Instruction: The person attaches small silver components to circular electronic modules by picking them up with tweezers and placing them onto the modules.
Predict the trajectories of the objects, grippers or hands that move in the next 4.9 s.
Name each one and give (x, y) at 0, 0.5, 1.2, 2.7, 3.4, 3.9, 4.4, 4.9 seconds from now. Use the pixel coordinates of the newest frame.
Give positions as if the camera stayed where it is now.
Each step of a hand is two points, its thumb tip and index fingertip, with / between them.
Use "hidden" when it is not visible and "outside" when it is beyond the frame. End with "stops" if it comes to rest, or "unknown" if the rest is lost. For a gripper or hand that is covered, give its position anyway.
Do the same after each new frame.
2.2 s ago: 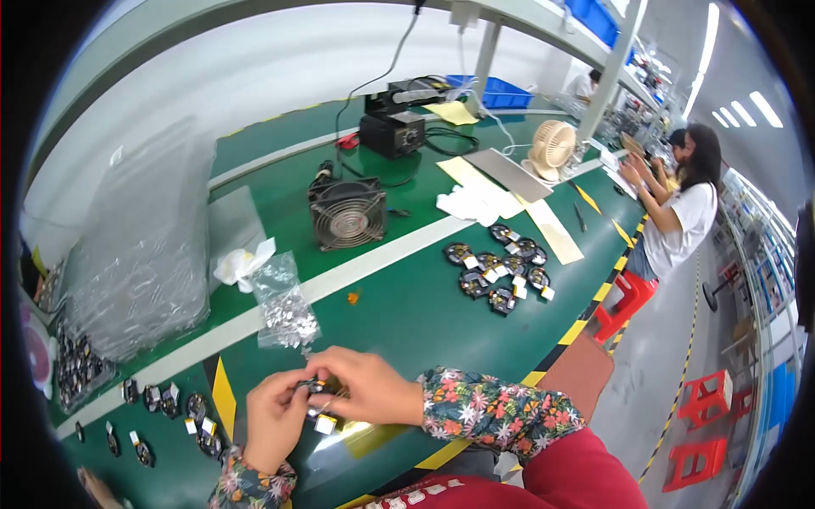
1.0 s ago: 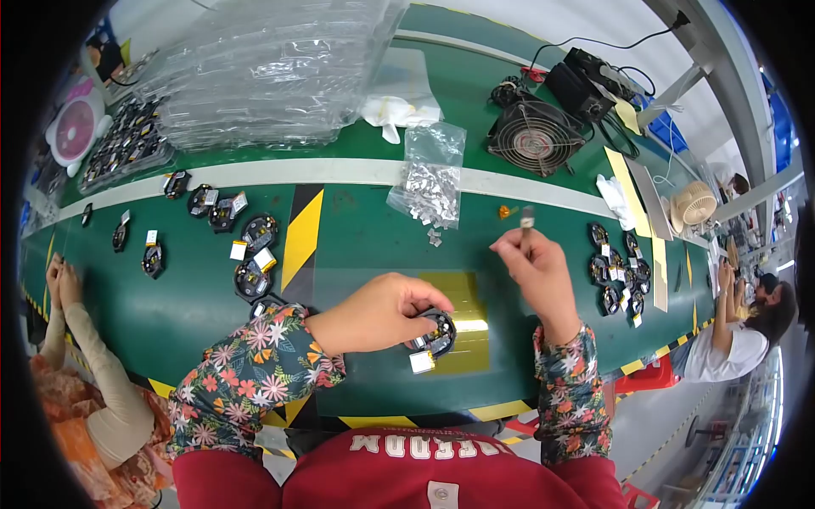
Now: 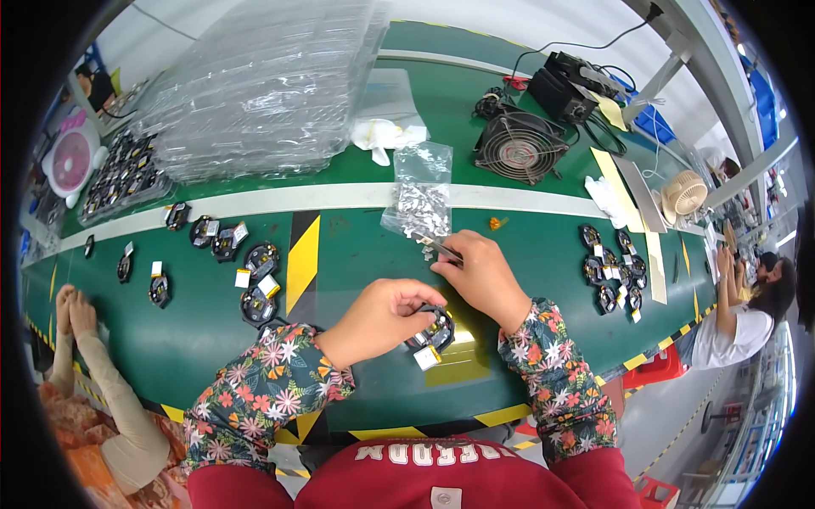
metal tweezers: (444, 252) (452, 279) (425, 303) (516, 268) (514, 266) (506, 273) (500, 276) (498, 276)
round black module with silver battery: (430, 330) (427, 316) (424, 322) (452, 357) (450, 356) (449, 341) stops
left hand: (439, 321)/(448, 307) (430, 306)/(434, 292) (430, 307)/(436, 294) (462, 349)/(469, 338) (462, 346)/(469, 336) (453, 334)/(465, 320) stops
right hand: (446, 265)/(453, 254) (450, 292)/(453, 287) (444, 302)/(447, 297) (513, 264)/(504, 277) (514, 257)/(503, 269) (512, 258)/(494, 265) (499, 267)/(484, 274) (498, 266)/(482, 273)

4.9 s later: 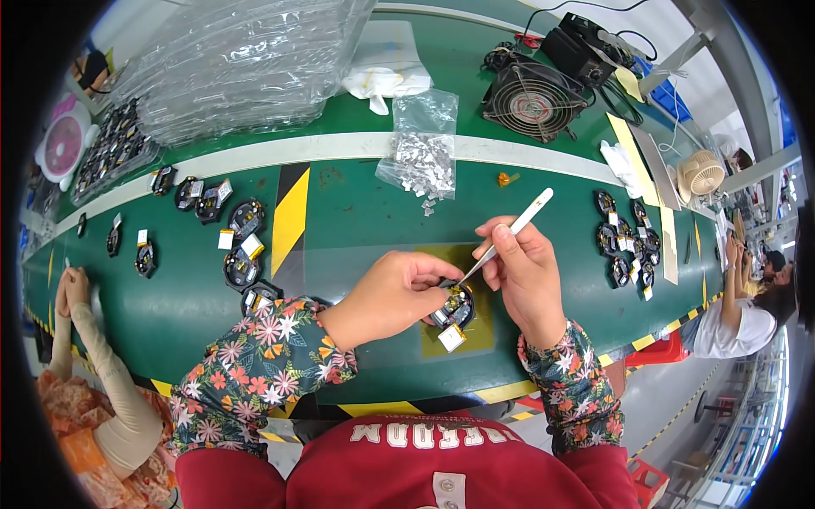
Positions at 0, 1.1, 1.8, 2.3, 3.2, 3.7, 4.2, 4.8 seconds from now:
metal tweezers: (506, 237) (537, 255) (467, 288) (478, 266) (575, 206) (456, 221) (441, 200) (461, 222)
round black module with silver battery: (451, 305) (436, 302) (433, 278) (433, 278) (607, 221) (588, 244) stops
round black module with silver battery: (247, 218) (247, 218) (247, 218) (247, 218) (248, 216) (397, 261) (421, 311) (409, 283)
left hand: (454, 298)/(468, 282) (453, 292)/(463, 278) (441, 267)/(458, 251) (445, 268)/(455, 252) (247, 209)/(245, 194) (386, 243)/(401, 233) (434, 294)/(441, 285) (414, 272)/(425, 251)
right hand: (506, 225)/(488, 233) (522, 254)/(508, 252) (469, 289)/(454, 271) (463, 275)/(469, 245) (582, 214)/(581, 202) (444, 226)/(451, 210) (443, 215)/(448, 200) (449, 231)/(452, 226)

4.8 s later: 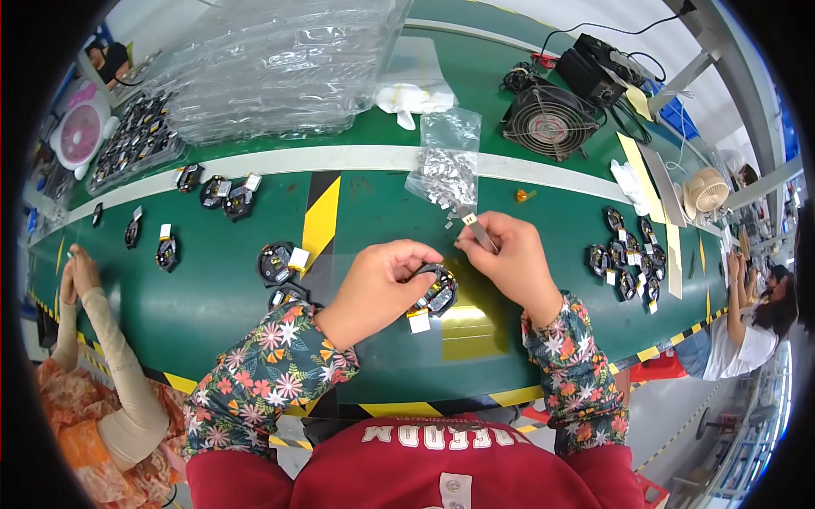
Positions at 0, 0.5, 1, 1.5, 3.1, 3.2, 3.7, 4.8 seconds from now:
metal tweezers: (481, 234) (446, 274) (426, 290) (502, 223) (446, 215) (447, 214) (548, 249) (532, 251)
round black module with silver battery: (432, 290) (429, 297) (432, 296) (438, 300) (457, 308) (457, 309) (463, 347) (468, 321)
left hand: (437, 280)/(447, 261) (430, 285)/(438, 272) (435, 286)/(440, 270) (440, 289)/(449, 273) (462, 300)/(475, 285) (462, 300)/(475, 285) (476, 338)/(488, 326) (472, 315)/(483, 299)
right hand: (470, 242)/(473, 238) (453, 281)/(454, 270) (455, 283)/(455, 279) (487, 244)/(489, 243) (460, 229)/(461, 216) (461, 227)/(464, 216) (537, 253)/(531, 255) (534, 241)/(521, 240)

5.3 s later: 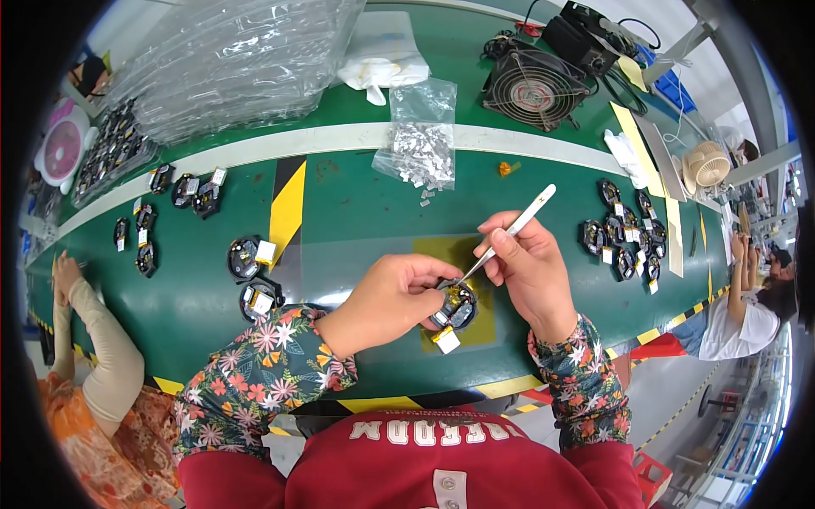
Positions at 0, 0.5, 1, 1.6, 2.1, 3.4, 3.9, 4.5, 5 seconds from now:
metal tweezers: (508, 234) (507, 236) (507, 295) (472, 309) (556, 210) (491, 175) (438, 194) (455, 212) (437, 243)
round black module with silver battery: (452, 305) (449, 309) (440, 309) (438, 291) (538, 239) (572, 249) stops
round black module with silver battery: (247, 256) (247, 256) (247, 256) (247, 256) (247, 256) (422, 285) (423, 287) (412, 270) (411, 271)
left hand: (450, 298)/(466, 278) (456, 297)/(464, 282) (453, 298)/(466, 285) (451, 279)/(467, 265) (384, 249)/(393, 215) (428, 269)/(437, 256) (429, 274)/(444, 258) (416, 258)/(426, 244) (420, 260)/(424, 246)
right hand: (504, 229)/(491, 227) (500, 233)/(488, 229) (503, 279)/(486, 273) (482, 295)/(460, 278) (564, 231)/(558, 220) (476, 198)/(480, 198) (437, 208)/(440, 195) (450, 225)/(451, 217) (434, 251)/(439, 238)

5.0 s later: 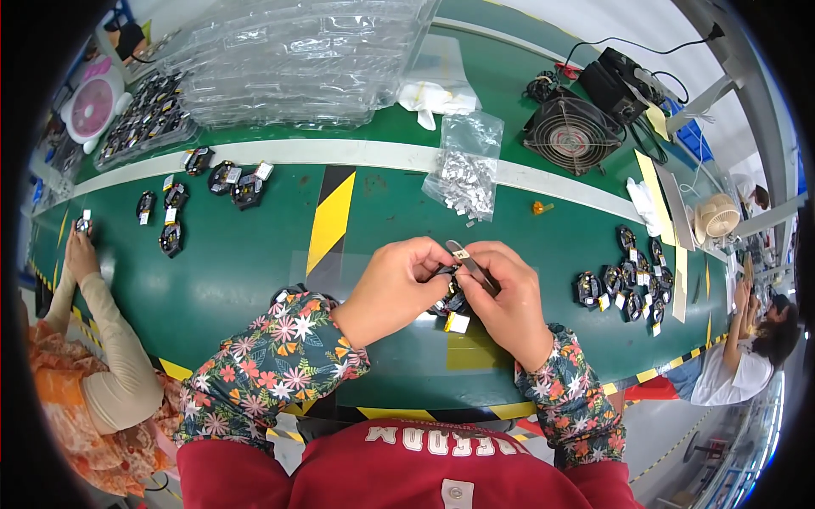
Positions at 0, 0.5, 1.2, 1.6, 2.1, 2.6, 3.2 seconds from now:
metal tweezers: (472, 268) (455, 278) (564, 241) (556, 268) (546, 269) (560, 264) hidden
round black module with silver battery: (448, 291) (448, 295) (452, 303) (469, 346) (470, 352) (472, 342) (478, 331)
left hand: (454, 282)/(459, 270) (452, 283)/(459, 270) (455, 293)/(465, 281) (475, 337)/(488, 328) (485, 347)/(492, 337) (479, 336)/(489, 326) (480, 323)/(495, 309)
right hand: (469, 276)/(475, 264) (467, 279)/(473, 272) (566, 228)/(546, 241) (543, 272)/(540, 275) (531, 276)/(532, 277) (558, 254)/(548, 251) unknown

